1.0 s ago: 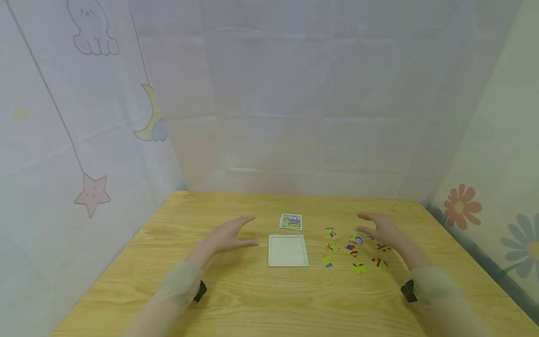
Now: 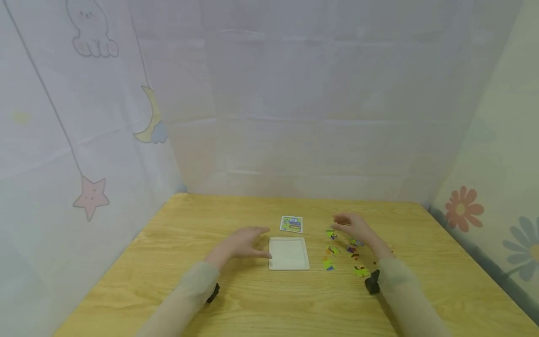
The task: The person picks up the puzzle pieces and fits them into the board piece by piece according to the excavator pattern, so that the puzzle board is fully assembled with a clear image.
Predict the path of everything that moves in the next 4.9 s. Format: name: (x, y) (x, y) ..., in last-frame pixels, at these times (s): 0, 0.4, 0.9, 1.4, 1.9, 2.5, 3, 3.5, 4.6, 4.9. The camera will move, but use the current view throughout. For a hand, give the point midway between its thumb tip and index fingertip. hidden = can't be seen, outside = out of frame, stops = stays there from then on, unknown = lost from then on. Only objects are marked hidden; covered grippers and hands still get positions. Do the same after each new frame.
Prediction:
green puzzle piece with dark circle: (331, 235) (331, 235) (331, 235) (333, 233) (335, 229) (329, 229) (320, 228) (308, 235) (287, 240) (283, 242)
left hand: (263, 243) (262, 246) (262, 251) stops
right hand: (326, 222) (324, 226) (324, 233) (327, 234) (331, 227) (325, 224) (316, 224) (303, 231) (283, 236) (279, 239)

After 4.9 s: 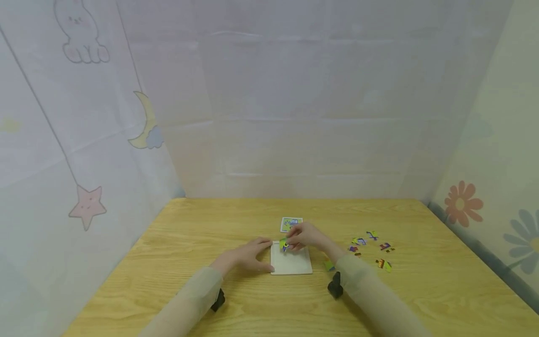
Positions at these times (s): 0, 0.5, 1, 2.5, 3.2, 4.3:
right hand: (279, 241) (277, 244) (275, 245) (276, 236) (310, 222) (342, 221)

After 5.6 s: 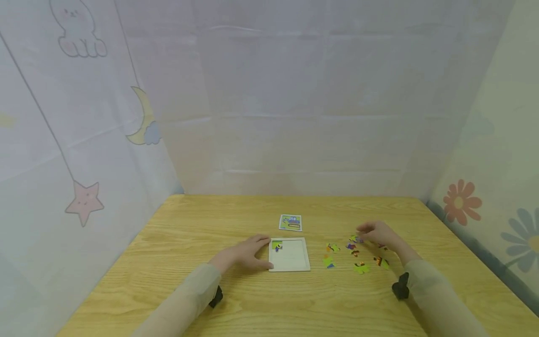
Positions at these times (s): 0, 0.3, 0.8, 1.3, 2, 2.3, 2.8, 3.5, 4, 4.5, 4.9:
green and blue cab puzzle piece: (356, 239) (356, 239) (356, 238) (356, 234) (343, 229) (336, 227) (323, 230) (304, 232) (295, 236) (289, 241) (288, 243)
right hand: (350, 233) (351, 239) (352, 241) (353, 235) (341, 226) (333, 225) (321, 228) (302, 230) (292, 234) (286, 237) (283, 239)

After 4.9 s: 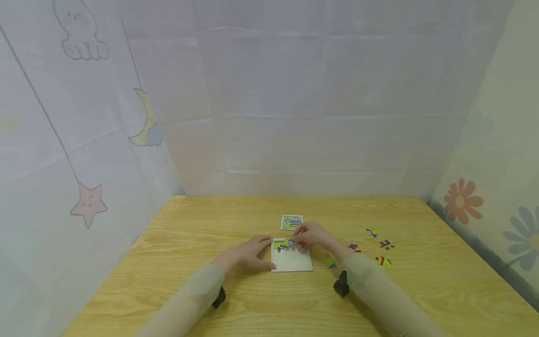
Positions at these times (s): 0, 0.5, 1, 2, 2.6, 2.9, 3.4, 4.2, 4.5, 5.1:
right hand: (285, 239) (285, 240) (285, 241) (282, 246) (281, 247) (281, 246) (286, 238) (307, 222) (322, 217) (341, 216)

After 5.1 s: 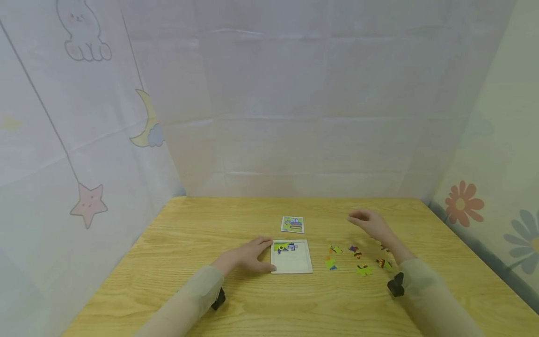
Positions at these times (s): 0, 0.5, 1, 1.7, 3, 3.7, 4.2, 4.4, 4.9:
green puzzle piece with purple stripe: (372, 234) (372, 234) (372, 234) (372, 234) (364, 237) (361, 238) (357, 236) (353, 235) (344, 233)
right hand: (342, 218) (350, 217) (356, 219) (361, 222) (357, 238) (354, 236) (351, 231) (348, 231) (339, 229)

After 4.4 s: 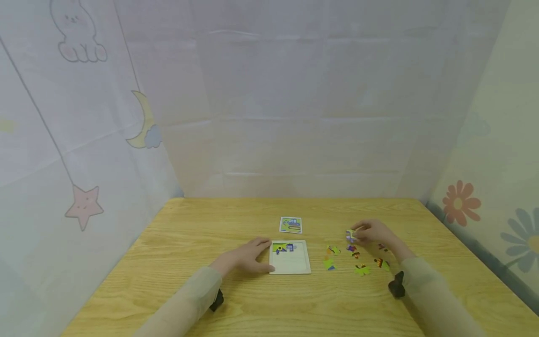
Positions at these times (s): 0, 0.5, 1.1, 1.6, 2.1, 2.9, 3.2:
green puzzle piece with purple stripe: (351, 235) (342, 233) (325, 234) (312, 237) (303, 242) (299, 245) (299, 246)
right hand: (346, 231) (338, 229) (320, 231) (307, 235) (300, 238) (295, 241) (295, 242)

